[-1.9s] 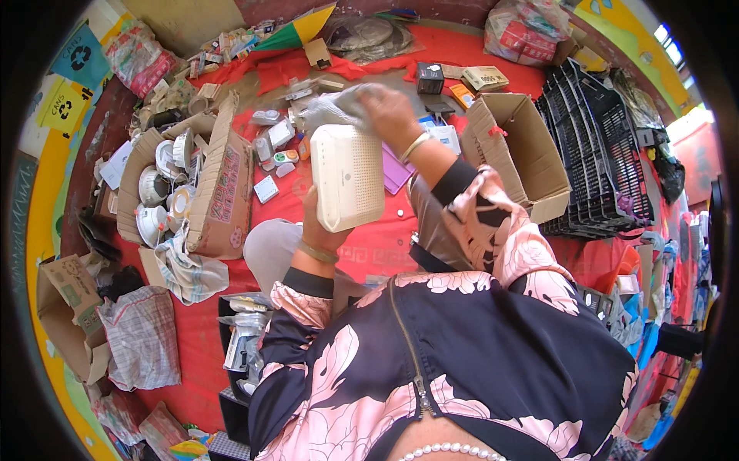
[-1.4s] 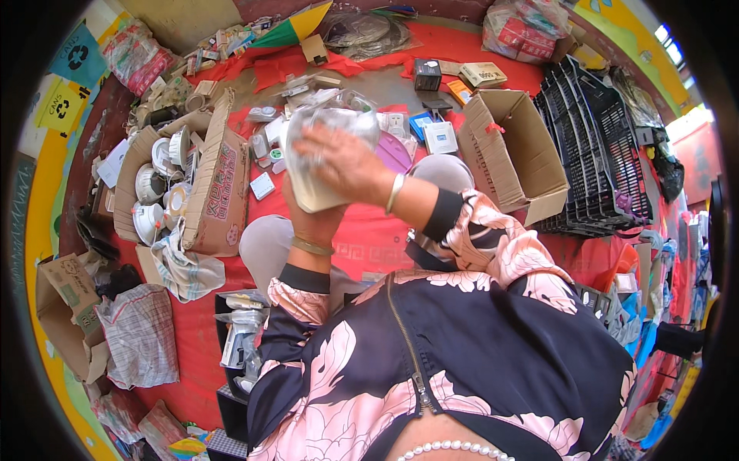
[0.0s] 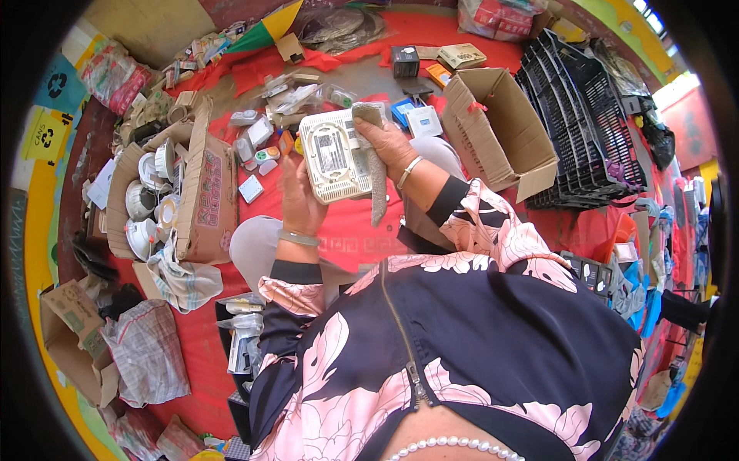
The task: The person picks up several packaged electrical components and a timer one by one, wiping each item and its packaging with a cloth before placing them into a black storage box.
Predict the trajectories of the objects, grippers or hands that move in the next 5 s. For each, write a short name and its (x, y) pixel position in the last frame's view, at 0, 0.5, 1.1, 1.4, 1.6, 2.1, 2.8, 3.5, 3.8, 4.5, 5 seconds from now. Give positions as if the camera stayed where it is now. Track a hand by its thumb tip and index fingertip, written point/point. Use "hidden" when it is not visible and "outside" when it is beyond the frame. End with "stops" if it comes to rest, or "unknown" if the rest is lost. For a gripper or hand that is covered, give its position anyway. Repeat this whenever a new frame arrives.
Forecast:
white router: (337, 156) (323, 161) (332, 169) (323, 167) (312, 181) (258, 183) (260, 181) (293, 161) (250, 175) (270, 442) (308, 448)
grey cloth: (373, 150) (359, 100) (379, 122) (307, 109) (305, 151) (391, 143) (353, 146) (377, 170) (367, 181) stops
left hand: (289, 162)/(318, 146) (327, 179)/(325, 155) (328, 187)/(329, 160) (286, 164)/(305, 143) (267, 171)/(294, 150) (225, 188)/(253, 146) (255, 178)/(268, 150) (298, 167)/(309, 153) (280, 169)/(285, 149) (280, 440)/(278, 439) (312, 444)/(312, 445)
right hand: (354, 120)/(348, 120) (350, 101)/(349, 85) (375, 70)/(376, 74) (308, 132)/(302, 108) (303, 198)/(281, 172) (380, 115)/(367, 100) (369, 91)/(352, 105) (367, 115)/(361, 134) (350, 131)/(342, 138) (340, 144)/(341, 152) (330, 145)/(332, 154)

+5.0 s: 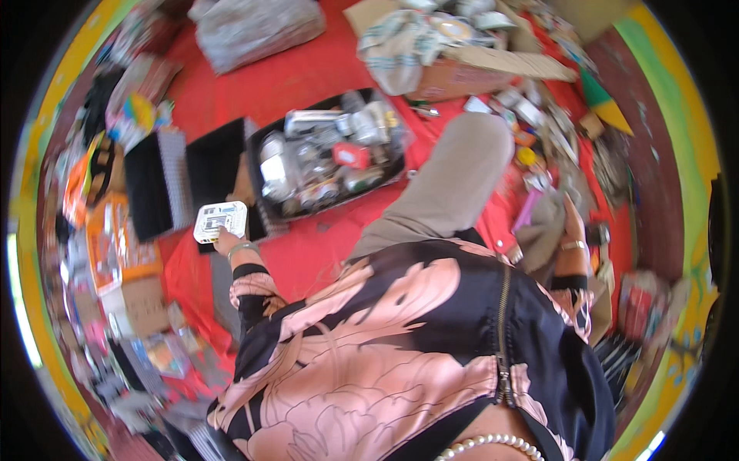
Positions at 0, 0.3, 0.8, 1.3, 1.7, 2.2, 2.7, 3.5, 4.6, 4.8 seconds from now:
white router: (221, 221) (367, 56) (528, 158) (508, 198) (514, 192) stops
grey cloth: (543, 228) (560, 227) (582, 228) (589, 232) (590, 222) (589, 213) (592, 212) (591, 210) (597, 208) (599, 206)
white plug timer in blister pack: (530, 95) (530, 95) (530, 95) (530, 95) (530, 95) (530, 95) (530, 95) (522, 96) (490, 109) (484, 112)
grey adapter in clear pack: hidden hidden (494, 98) (494, 98) (494, 98) (502, 98) (497, 163) stops
white square switch in wrapper: (525, 113) (525, 113) (525, 113) (525, 113) (525, 113) (525, 113) (521, 142) (479, 167) stops
left hand: (222, 224)/(218, 223) (332, 74)/(330, 61) (513, 157)/(511, 155) (485, 203)/(488, 202) (520, 123)/(514, 122) (494, 99)/(496, 94) (488, 148)/(491, 149) (526, 112)/(530, 107) (538, 135)/(541, 130) (542, 135)/(549, 134)
right hand: (564, 194)/(555, 195) (591, 201)/(579, 200) (619, 231)/(606, 222) (611, 235)/(598, 224) (610, 227)/(596, 217) (609, 215)/(592, 211) (609, 214)/(592, 209) (606, 211)/(591, 212) (611, 209)/(594, 209) (612, 208)/(596, 209)

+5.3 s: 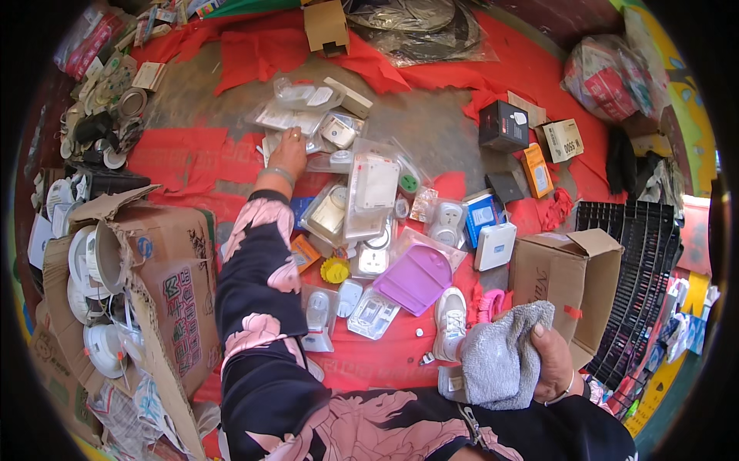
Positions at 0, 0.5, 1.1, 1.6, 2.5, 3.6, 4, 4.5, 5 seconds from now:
grey cloth: (502, 357) (495, 425) (500, 441) (490, 454) (497, 459) outside outside outside (418, 457)
stack of bagged white switch plates: (297, 108) (311, 193) (327, 285) stops
left hand: (298, 149)/(300, 140) (317, 247)/(322, 234) (331, 336)/(338, 323) (308, 258)/(300, 258) outside/(357, 440) outside outside outside outside
right hand: (539, 324)/(499, 320) (531, 405)/(498, 388) (534, 424)/(508, 404) (525, 436)/(495, 420) outside/(524, 438) outside outside outside outside/(398, 448)

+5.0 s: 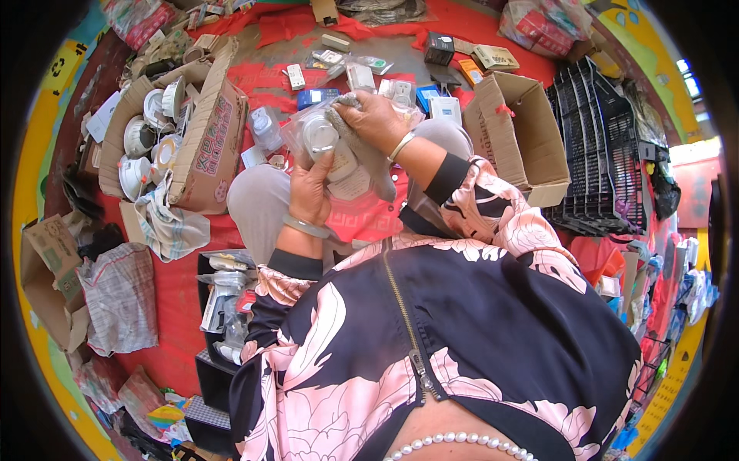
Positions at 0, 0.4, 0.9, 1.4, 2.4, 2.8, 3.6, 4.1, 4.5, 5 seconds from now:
grey cloth: (367, 150) (369, 174) (392, 133) (371, 101) (371, 93) (317, 122) (314, 90) (333, 162) (361, 164) (297, 184)
packaged timer with green socket: (329, 150) (308, 151) (321, 131) (376, 167) (320, 139) (317, 140) (308, 135) (272, 134) (280, 124) (284, 134)
left hand: (329, 152)/(322, 133) (306, 150)/(298, 135) (271, 151)/(279, 123) (365, 180)/(376, 146) (314, 151)/(310, 126) (289, 139)/(300, 120) (279, 142)/(287, 124) (245, 145)/(251, 128) (258, 139)/(267, 121) (243, 148)/(286, 121)
right hand: (335, 110)/(342, 107) (348, 156)/(347, 152) (379, 127)/(369, 117) (381, 118)/(362, 109) (373, 103)/(362, 93) (336, 144)/(315, 139) (315, 98)/(316, 88) (331, 172)/(335, 170) (342, 117)/(334, 115) (311, 188)/(294, 169)

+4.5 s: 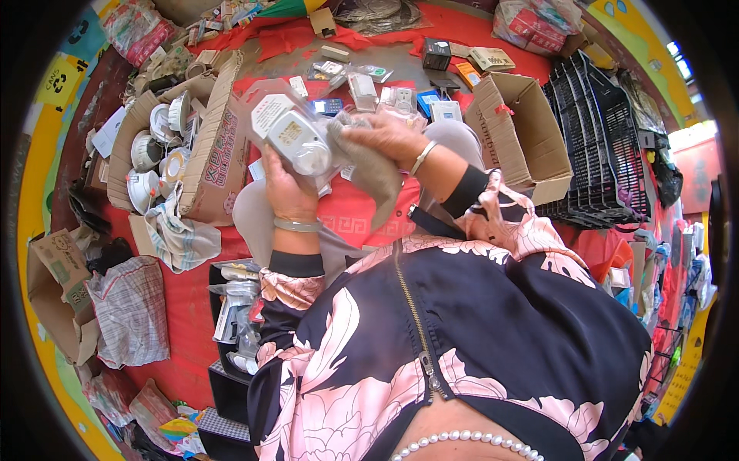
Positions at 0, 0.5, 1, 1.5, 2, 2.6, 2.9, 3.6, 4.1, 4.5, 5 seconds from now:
grey cloth: (369, 167) (309, 187) (307, 124) (347, 104) (311, 135) (356, 152) (386, 153) (387, 134) (387, 136) (384, 131) (369, 131)
packaged timer with green socket: (289, 133) (293, 141) (333, 163) (325, 169) (336, 185) (316, 171) (262, 169) (243, 186) (234, 193) (231, 200) (258, 191)
left hand: (268, 147)/(275, 130) (255, 155)/(294, 129) (258, 164)/(310, 128) (268, 173)/(329, 139) (281, 166)/(335, 146) (280, 163)/(317, 148) (208, 189)/(249, 139) (197, 214)/(230, 157) (191, 226)/(221, 163) (191, 235)/(223, 170) (213, 220)/(254, 163)
right hand: (348, 123)/(341, 122) (323, 191)/(306, 173) (327, 145)/(295, 121) (356, 100)/(347, 96) (318, 141)/(309, 137) (347, 143)/(347, 142) (373, 112)/(367, 110) (382, 92)/(374, 96) (381, 89)/(374, 93) (376, 88)/(368, 95) (353, 75)/(342, 81)

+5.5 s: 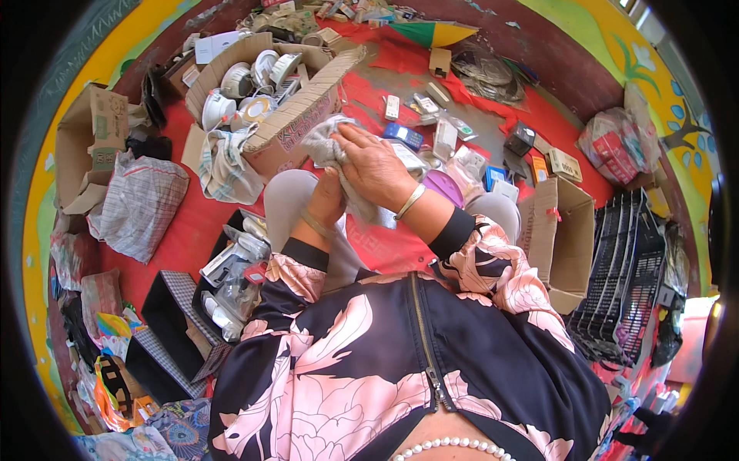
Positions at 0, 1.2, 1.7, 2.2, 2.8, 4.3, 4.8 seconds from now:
grey cloth: (335, 156) (392, 178) (386, 185) (436, 198) (399, 238) (390, 205) (386, 203)
packaged timer with green socket: (358, 196) (384, 235) (390, 239) (391, 239) (342, 169) (319, 150) (314, 137)
left hand: (322, 168)/(355, 151) (382, 214)/(402, 205) (383, 199)/(395, 202) (380, 198)/(394, 208) (300, 142)/(317, 136) (277, 131)/(291, 122) (272, 133)/(282, 118)
right hand: (345, 163)/(339, 137) (400, 188)/(387, 176) (396, 196)/(381, 182) (414, 188)/(408, 180) (390, 220)/(387, 217) (378, 178)/(377, 183) (390, 160)/(382, 167)

